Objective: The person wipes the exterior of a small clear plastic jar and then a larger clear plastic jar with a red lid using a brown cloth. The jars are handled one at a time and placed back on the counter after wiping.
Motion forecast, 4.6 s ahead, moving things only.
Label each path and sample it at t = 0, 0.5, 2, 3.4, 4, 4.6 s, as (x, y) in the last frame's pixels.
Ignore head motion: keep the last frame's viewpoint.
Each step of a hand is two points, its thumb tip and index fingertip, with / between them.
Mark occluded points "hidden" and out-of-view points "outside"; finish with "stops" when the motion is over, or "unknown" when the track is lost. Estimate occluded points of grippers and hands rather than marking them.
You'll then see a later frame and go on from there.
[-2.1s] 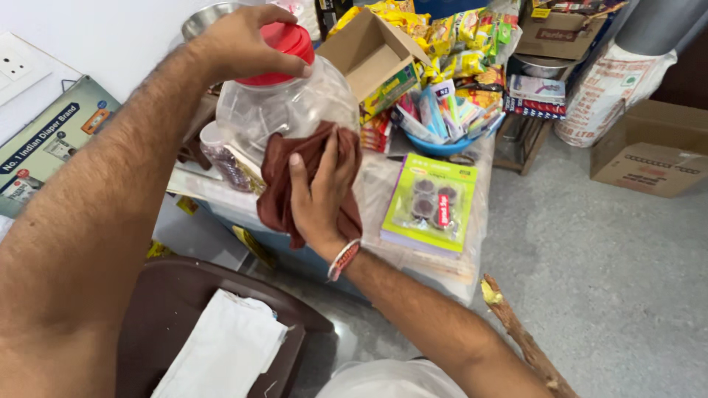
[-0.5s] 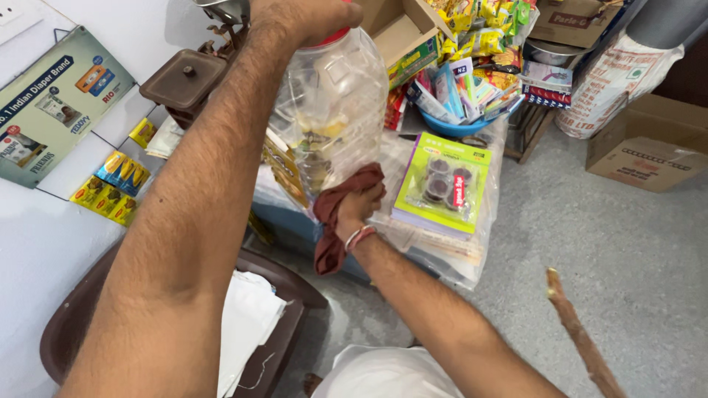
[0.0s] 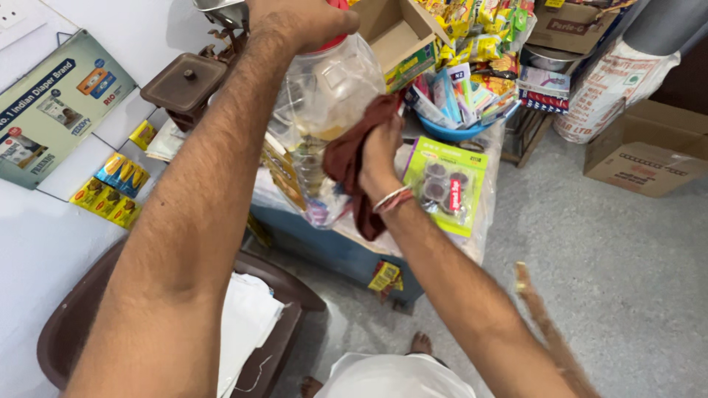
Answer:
large clear plastic jar with red lid: hidden (324, 124) (319, 106) (319, 109) (318, 110) (308, 97)
brown cloth: (356, 160) (376, 97) (352, 82) (363, 196) (356, 91) (360, 142)
right hand: (389, 113)/(382, 107) (395, 44)/(379, 38) (366, 33)/(365, 19) (371, 164)/(368, 159) (364, 42)/(367, 22) (324, 141)/(362, 102)

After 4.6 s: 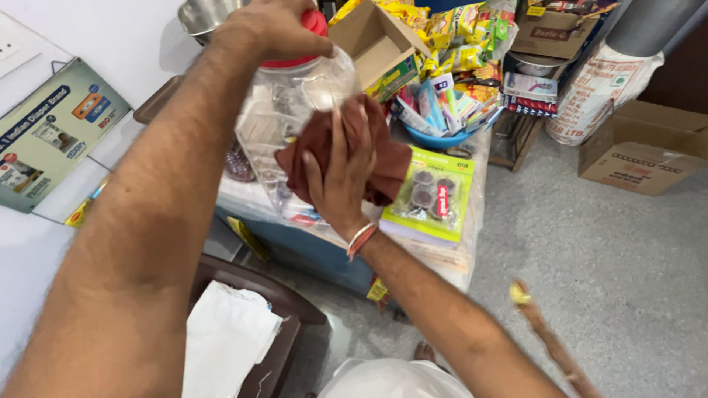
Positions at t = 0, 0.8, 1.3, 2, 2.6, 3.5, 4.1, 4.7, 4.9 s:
large clear plastic jar with red lid: (297, 116) (314, 131) (313, 120) (300, 119) (311, 124) (314, 126) (315, 127) (321, 119) (317, 119)
brown cloth: (345, 157) (364, 171) (360, 174) (334, 163) (348, 92) (358, 213) (376, 162) (340, 195) (331, 156)
left hand: (332, 53)/(312, 16) (342, 74)/(330, 29) (337, 65)/(335, 24) (330, 74)/(325, 24) (352, 43)/(338, 20) unknown
right hand: (311, 157)/(344, 120) (389, 136)/(372, 139) (381, 138)/(370, 135) (365, 117)/(365, 109) (359, 37)/(365, 21) (369, 186)/(362, 187) (394, 121)/(382, 123) (351, 166)/(367, 150) (335, 131)/(368, 103)

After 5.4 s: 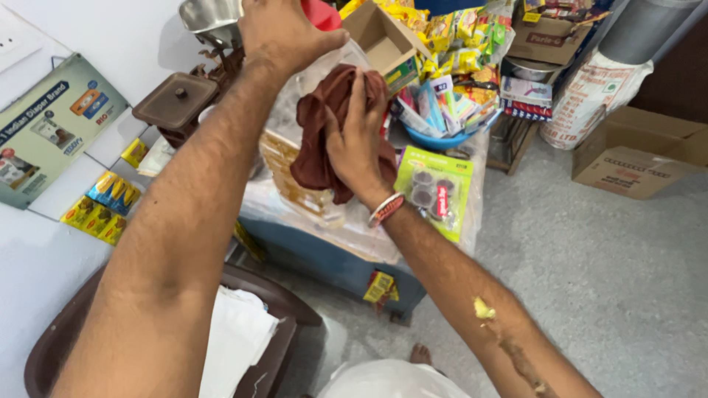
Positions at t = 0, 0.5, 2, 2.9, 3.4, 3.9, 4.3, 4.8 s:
large clear plastic jar with red lid: (313, 116) (309, 118) (292, 129) (301, 120) (260, 131) (266, 135) (279, 116) (301, 113)
brown cloth: (330, 135) (346, 98) (352, 160) (317, 223) (338, 229) (335, 227) (367, 214) (368, 219)
left hand: (342, 42)/(298, 7) (323, 58)/(301, 3) (314, 78)/(302, 21) (328, 57)/(298, 22) (237, 84)/(214, 18) (263, 89)/(206, 13) (303, 32)/outside (370, 122)/(321, 73)
right hand: (328, 111)/(363, 70) (356, 64)/(360, 36) (358, 153)/(377, 127) (346, 192)/(331, 190) (358, 193)/(352, 208) (350, 193)/(343, 197) (371, 178)/(336, 175) (353, 170)/(325, 166)

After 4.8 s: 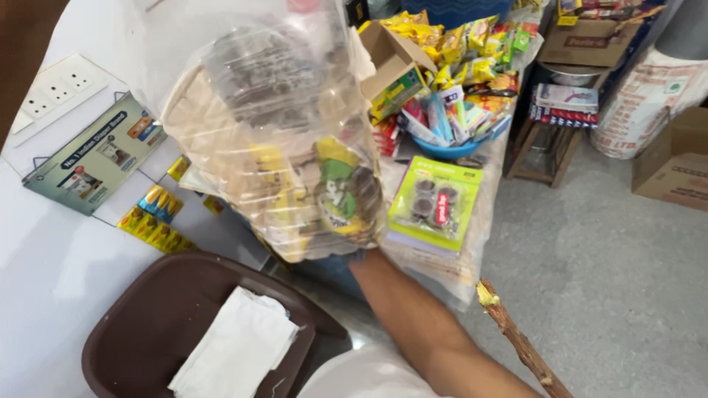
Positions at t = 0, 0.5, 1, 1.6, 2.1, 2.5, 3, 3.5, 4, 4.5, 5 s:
large clear plastic jar with red lid: (271, 122) (284, 97) (287, 91) (270, 89) (285, 115) (294, 132) (292, 129) (295, 125) (298, 131) (298, 127) (302, 122)
brown cloth: (367, 223) (366, 228) (414, 183) (349, 221) (360, 208) (367, 179) (366, 130) (317, 156) (335, 125) (329, 124) (366, 46)
left hand: (328, 127)/(292, 86) (387, 284)/(374, 231) (360, 168)/(332, 132) (309, 25)/(277, 11) unknown
right hand: (355, 177)/(330, 174) (400, 184)/(374, 180) (420, 149)/(398, 146) (379, 162)/(358, 177) (379, 160)/(361, 173) (382, 145)/(384, 137) (401, 80)/(384, 86) (312, 130)/(301, 104) (321, 104)/(323, 68) (308, 111)/(293, 90) (315, 20)/(310, 24)

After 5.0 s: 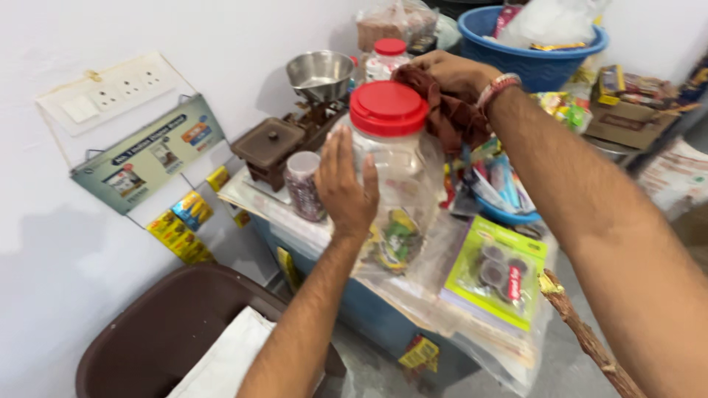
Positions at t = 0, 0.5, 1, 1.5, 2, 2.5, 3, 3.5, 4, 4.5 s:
brown cloth: (448, 111) (409, 84) (421, 175) (441, 194) (518, 119) (455, 148) (413, 109) (416, 123) (429, 104) (412, 112)
left hand: (369, 156)/(345, 128) (364, 154)/(341, 124) (361, 157)/(343, 125) (381, 120)/(347, 98) (404, 131)/(399, 91) (413, 146)/(342, 93) (415, 149)/(335, 96) (414, 150)/(332, 97) (414, 147)/(334, 97) (409, 147)/(336, 98)
right hand: (404, 77)/(396, 79) (373, 63)/(360, 74) (418, 175)/(405, 150) (422, 168)/(413, 151) (526, 69)/(512, 50) (440, 103)/(428, 89) (381, 82)/(362, 77) (371, 104)/(350, 94) (395, 67)/(391, 57) (382, 73)/(384, 61)

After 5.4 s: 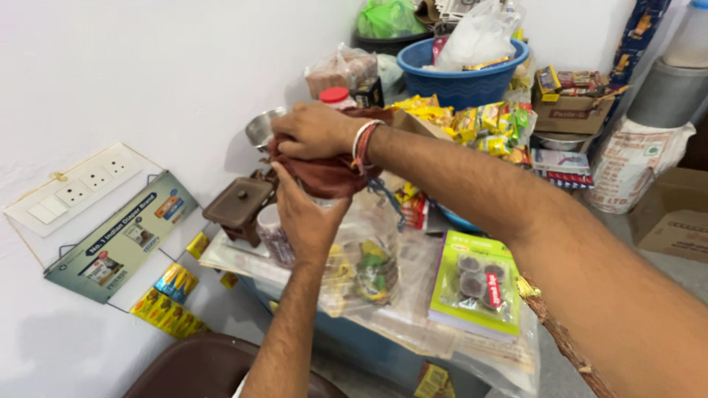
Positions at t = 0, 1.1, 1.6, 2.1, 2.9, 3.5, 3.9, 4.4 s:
large clear plastic jar with red lid: (352, 227) (349, 226) (350, 225) (349, 225) (351, 230) (339, 220) (342, 232) (334, 227)
brown cloth: (330, 164) (330, 177) (352, 159) (352, 161) (332, 156) (348, 209) (341, 196) (355, 211)
left hand: (351, 190)/(274, 163) (349, 190)/(274, 159) (341, 190)/(271, 157) (351, 189)/(283, 162) (344, 194)/(293, 157) (315, 182)/(288, 158) (322, 189)/(287, 160) (298, 181)/(286, 156)
right hand: (284, 148)/(284, 137) (291, 173)/(291, 161) (341, 181)/(335, 165) (287, 169)/(287, 156) (333, 126)/(334, 110) (329, 220)/(323, 179) (364, 193)/(373, 163) (329, 225)/(346, 177)

